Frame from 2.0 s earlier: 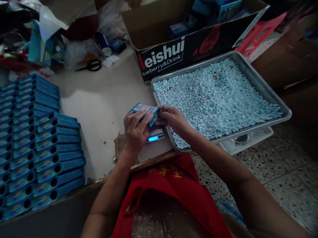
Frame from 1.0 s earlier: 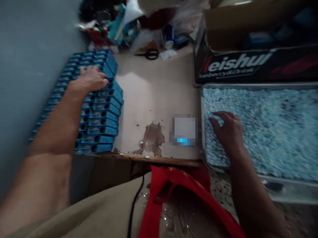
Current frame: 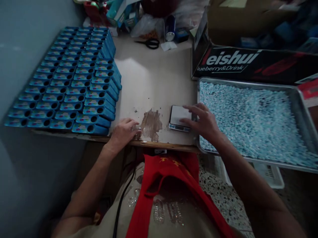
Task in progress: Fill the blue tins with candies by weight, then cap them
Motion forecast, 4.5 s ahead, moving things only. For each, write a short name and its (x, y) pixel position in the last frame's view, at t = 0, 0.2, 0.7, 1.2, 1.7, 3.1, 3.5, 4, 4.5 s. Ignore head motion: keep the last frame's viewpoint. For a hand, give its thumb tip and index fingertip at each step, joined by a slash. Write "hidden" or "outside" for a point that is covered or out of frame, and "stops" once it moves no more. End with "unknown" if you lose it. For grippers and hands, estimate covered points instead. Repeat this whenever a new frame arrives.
small digital scale: (180, 118) (178, 117) (169, 85) (178, 66) stops
left hand: (138, 129)/(139, 126) (137, 128)/(139, 130) (133, 126)/(136, 128) (133, 125)/(135, 127) (168, 113)/(166, 115) (207, 121)/(208, 113) (149, 132)/(146, 118) (143, 139)/(140, 124) (143, 141)/(140, 129)
right hand: (178, 121)/(179, 109) (176, 131)/(175, 108) (168, 89)/(166, 77) (187, 114)/(185, 113) (191, 116)/(189, 121) (218, 122)/(219, 124) (219, 119)/(219, 121) unknown

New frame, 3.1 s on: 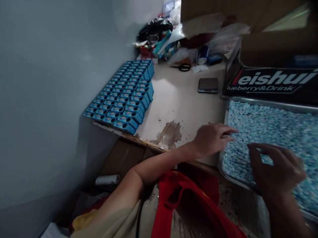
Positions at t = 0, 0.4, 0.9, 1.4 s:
left hand: (234, 139)/(237, 131) (168, 139)/(168, 125) (161, 144)/(161, 130) (161, 146)/(161, 134)

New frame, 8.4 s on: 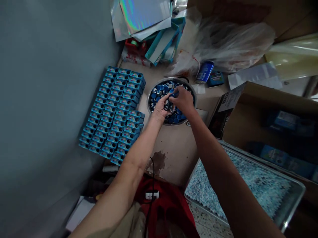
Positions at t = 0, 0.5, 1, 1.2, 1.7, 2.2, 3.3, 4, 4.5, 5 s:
handful of blue caps: (168, 106) (163, 107) (158, 108) (137, 112) (122, 124) (127, 131) (121, 129) (123, 128) (122, 134) (119, 134)
right hand: (171, 97)/(171, 94) (167, 99)/(163, 98) (161, 100)/(160, 99) (152, 108)/(150, 107) (144, 114)/(144, 112) (124, 127)/(123, 127) (125, 131)/(123, 132) (143, 127)/(142, 125) (124, 130)/(124, 126) (138, 132)/(138, 131)

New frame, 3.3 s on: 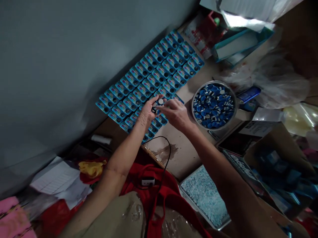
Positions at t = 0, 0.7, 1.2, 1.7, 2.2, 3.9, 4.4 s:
handful of blue caps: (158, 105) (160, 105) (156, 111) (154, 110) (153, 116) (150, 114) (146, 114)
left hand: (160, 97)/(163, 95) (157, 93)/(166, 94) (158, 100)/(163, 100) (153, 100)/(159, 99) (153, 103)/(159, 104) (146, 105)/(152, 101) (142, 104)/(148, 101)
right hand: (164, 109)/(160, 110) (175, 113)/(174, 111) (163, 108)/(163, 105) (172, 116)/(169, 115) (169, 115)/(169, 112) (161, 122)/(159, 119) (163, 124)/(164, 120)

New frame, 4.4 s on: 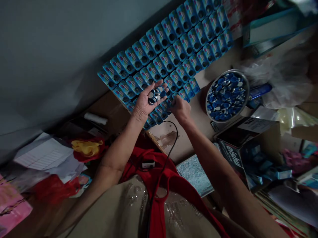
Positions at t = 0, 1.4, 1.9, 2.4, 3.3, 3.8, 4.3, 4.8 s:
handful of blue caps: (156, 95) (147, 102) (149, 101) (152, 99) (151, 102) (151, 106) (145, 101) (145, 105)
left hand: (154, 82)/(161, 80) (145, 89)/(152, 87) unknown
right hand: (170, 109)/(171, 105) (166, 114)/(167, 111) (149, 105)/(145, 103) (160, 104)/(155, 102) (158, 108)/(160, 109) (155, 109)/(151, 109) (155, 119)/(152, 119) (149, 103)/(147, 100)

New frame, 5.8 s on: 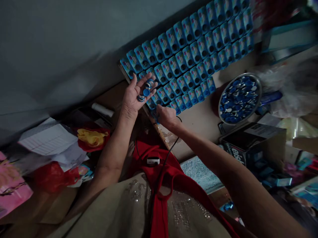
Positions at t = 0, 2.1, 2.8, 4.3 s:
handful of blue caps: (147, 90) (149, 99) (151, 86) (158, 79)
left hand: (135, 74)/(148, 71) (142, 77)/(155, 75) (138, 70)/(150, 66) (142, 73)/(159, 66)
right hand: (162, 115)/(157, 112) (152, 95)/(149, 96) (162, 101)/(162, 97) (161, 90)/(164, 90)

